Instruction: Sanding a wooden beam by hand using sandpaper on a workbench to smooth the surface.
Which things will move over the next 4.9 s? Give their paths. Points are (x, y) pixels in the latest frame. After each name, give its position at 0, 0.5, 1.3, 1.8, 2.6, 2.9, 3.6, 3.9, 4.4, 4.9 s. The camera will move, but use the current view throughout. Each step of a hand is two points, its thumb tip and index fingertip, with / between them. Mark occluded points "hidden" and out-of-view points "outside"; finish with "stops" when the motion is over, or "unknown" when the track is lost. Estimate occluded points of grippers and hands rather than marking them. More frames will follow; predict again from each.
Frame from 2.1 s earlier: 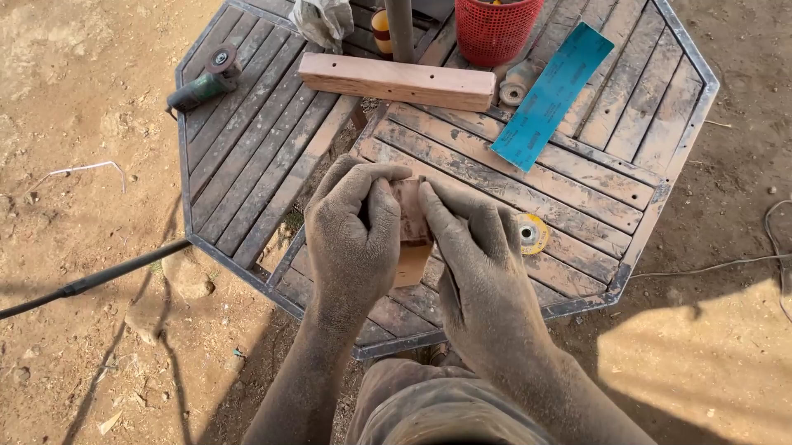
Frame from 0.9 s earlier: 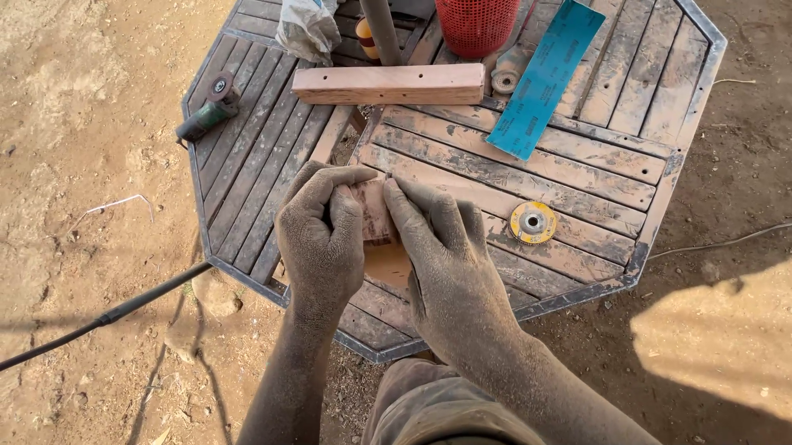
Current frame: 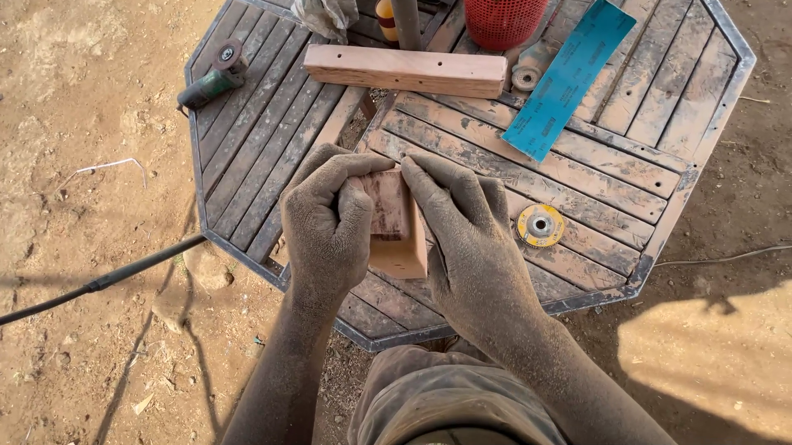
square wooden beam with dark-stained end: (395, 225) (399, 226) (371, 257) (384, 266) (421, 263) (407, 271) (421, 253) (423, 253) (386, 284) (387, 256)
folded dark sandpaper with teal backing: (427, 229) (439, 239) (408, 290) (417, 294) (469, 306) (469, 287) (517, 272) (484, 299) (432, 325) (426, 326)
left hand: (353, 189)/(391, 166) (363, 181)/(398, 163) (330, 219)/(367, 195) (349, 228)/(382, 204) (384, 226)/(390, 184) (385, 222)/(410, 192) (378, 202)/(394, 174) (408, 238)/(404, 173) (361, 263)/(350, 231) (356, 222)/(371, 197)
right hand: (446, 237)/(408, 164) (456, 248)/(411, 172) (428, 298)/(382, 222) (444, 283)/(392, 216) (442, 323)/(452, 242) (450, 307)/(447, 234) (512, 285)/(506, 235) (458, 333)/(475, 240) (412, 343)/(415, 269) (411, 316)/(407, 264)

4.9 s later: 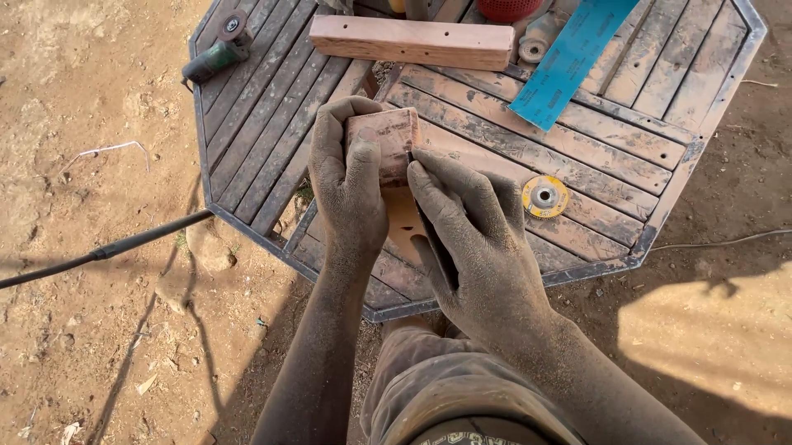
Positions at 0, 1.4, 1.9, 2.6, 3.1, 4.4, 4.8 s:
square wooden beam with dark-stained end: (395, 176) (365, 145) (364, 145) (380, 142) (381, 151) (388, 148) (405, 139)
folded dark sandpaper with teal backing: (433, 235) (407, 210) (402, 188) (417, 180) (415, 123) (438, 131) (446, 121)
left hand: (365, 138)/(379, 115) (333, 113)/(352, 85) (327, 106)/(349, 81) (342, 107)/(361, 84) (338, 115)/(361, 90) (355, 113)/(377, 88) (373, 95)/(397, 79)
right hand: (418, 229)/(416, 171) (394, 222)/(379, 130) (399, 174)/(378, 105) (417, 168)/(402, 100) (426, 148)/(402, 97) (425, 159)/(425, 119) (443, 151)/(444, 96)

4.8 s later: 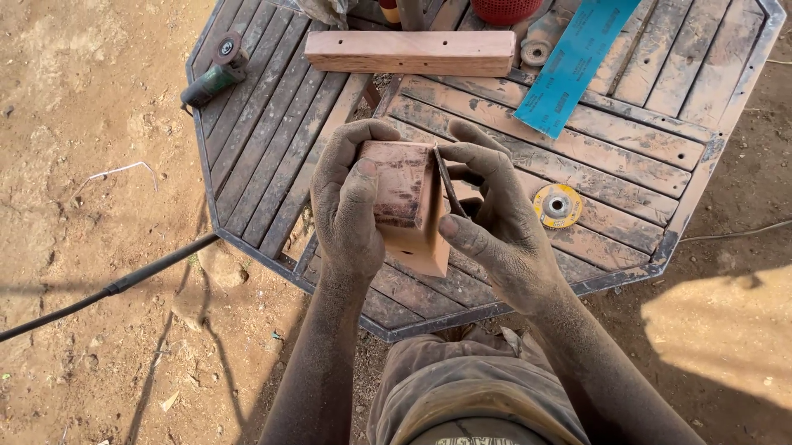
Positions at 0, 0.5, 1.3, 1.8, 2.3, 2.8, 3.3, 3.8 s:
square wooden beam with dark-stained end: (406, 206) (416, 195) (416, 180) (396, 197) (392, 206) (398, 207) (378, 204) (382, 218)
folded dark sandpaper with teal backing: (449, 185) (477, 171) (466, 157) (448, 162) (444, 170) (447, 174) (428, 172) (430, 190)
left hand: (369, 167)/(394, 142) (379, 150)/(405, 129) (379, 132)/(407, 110) (360, 158)/(384, 132) (354, 173)/(374, 141) (355, 169)/(378, 144) (340, 171)/(365, 143) (338, 185)/(382, 153)
right hand: (448, 222)/(445, 155) (451, 197)/(456, 142) (452, 169)/(430, 144) (437, 173)/(411, 134) (431, 177)/(405, 139) (442, 174)/(412, 128) (420, 213)/(386, 185) (429, 245)/(391, 226)

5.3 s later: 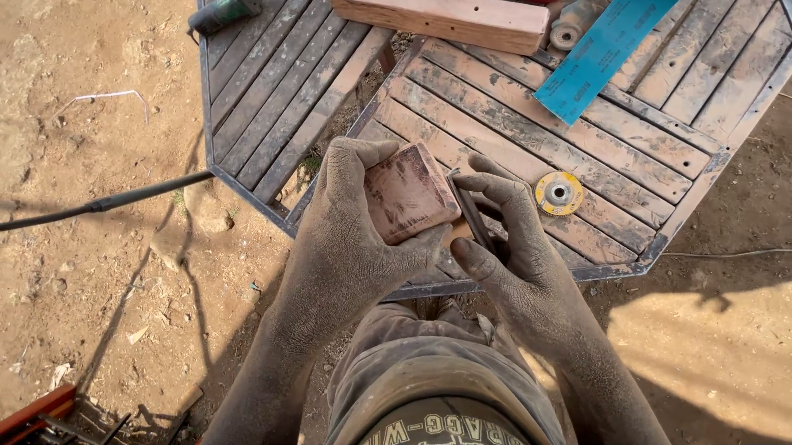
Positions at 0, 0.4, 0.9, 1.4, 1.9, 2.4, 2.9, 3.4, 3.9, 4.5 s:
square wooden beam with dark-stained end: (411, 198) (327, 253) (281, 268) (254, 262) (253, 250) (238, 246) (236, 262) (252, 258) (255, 262) (295, 324)
folded dark sandpaper with teal backing: (473, 218) (369, 261) (309, 288) (280, 284) (270, 260) (231, 252) (238, 229) (235, 249) (254, 275) (252, 278)
left hand: (461, 236)/(398, 153) (375, 286)/(311, 210) (304, 314)/(263, 242) (277, 302)/(247, 214) (271, 285)/(248, 211) (253, 284)/(231, 212) (256, 290)/(243, 221) (268, 291)/(257, 220) (271, 299)/(261, 227) (300, 360)/(295, 294)
right hand: (460, 243)/(456, 186) (361, 297)/(362, 236) (311, 313)/(284, 287) (268, 321)/(256, 288) (265, 317)/(239, 268) (205, 313)/(207, 267) (215, 277)/(224, 229) (215, 311)/(222, 262) (233, 339)/(235, 282) (250, 316)/(282, 265)

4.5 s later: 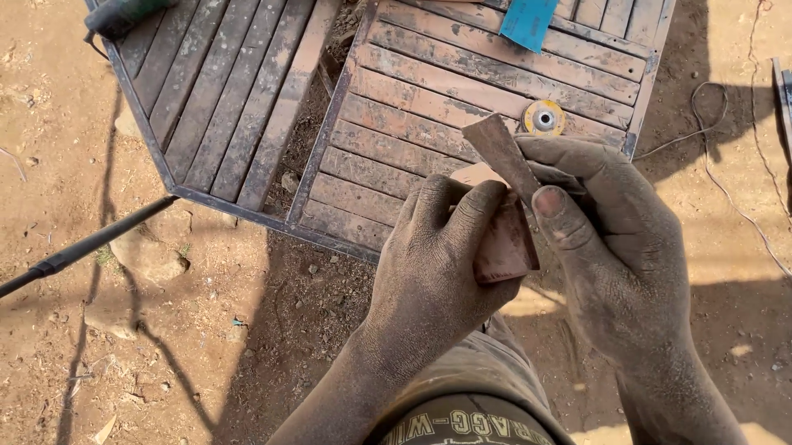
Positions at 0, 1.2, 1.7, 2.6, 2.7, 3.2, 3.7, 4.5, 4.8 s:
square wooden beam with dark-stained end: (502, 232) (494, 270) (488, 275) (495, 292) (496, 292) (490, 240) (499, 247) hidden hidden
folded dark sandpaper with teal backing: (505, 167) (527, 266) (516, 250) (506, 214) (514, 208) (534, 181) (547, 152) (523, 178) (542, 144)
left hand: (511, 271)/(503, 197) (500, 325)/(498, 241) (509, 334)/(499, 248) (544, 306)/(525, 272) (541, 300)/(519, 271) (523, 241)/(507, 224) (529, 246)/(515, 217) (548, 223)/(519, 245) (540, 209)/(532, 202)
right hand: (545, 191)/(528, 146) (549, 272)/(536, 275) (516, 290)/(542, 287) (509, 232)/(504, 185) (512, 225)/(524, 204) (456, 242)/(599, 159) (498, 193)/(579, 124) (551, 176)/(580, 182) (488, 226)/(601, 106)

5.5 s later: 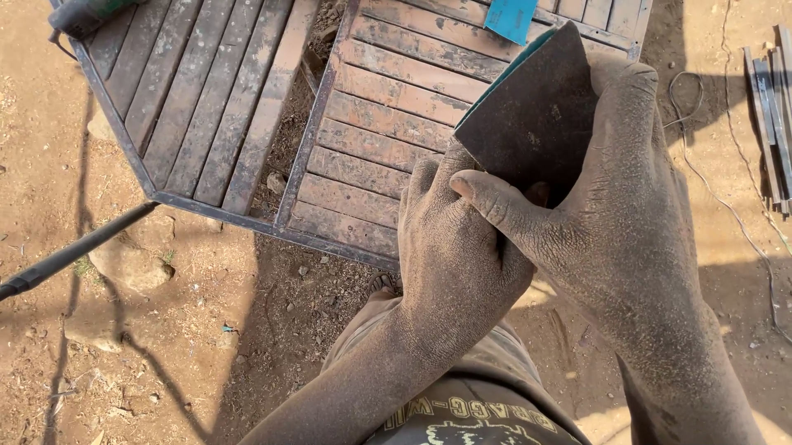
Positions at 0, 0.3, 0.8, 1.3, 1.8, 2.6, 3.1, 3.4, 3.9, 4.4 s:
square wooden beam with dark-stained end: hidden hidden (534, 237) (586, 188) (562, 181) (551, 185) (531, 178) (523, 181) (514, 188) (540, 188)
folded dark sandpaper with teal backing: (530, 117) (531, 110) (645, 168) (614, 208) (604, 192) (608, 118) (569, 173) (563, 168) (564, 166) (601, 129)
left hand: (529, 194)/(519, 204) (514, 195)/(510, 187) (508, 185)/(530, 204) (580, 117)/(552, 169) (542, 83)/(542, 140) (513, 96)/(494, 158) (496, 100)/(485, 156) (491, 102)/(473, 162) (480, 106)/(477, 166) (502, 116)/(481, 166)
right hand: (463, 182)/(572, 66) (483, 159)/(588, 33) (656, 164)/(648, 157) (637, 212)/(618, 204) (617, 209)/(610, 199) (632, 111)/(620, 118) (589, 172)/(565, 172) (581, 165)/(563, 164) (583, 168)/(566, 177) (628, 126)/(612, 135)

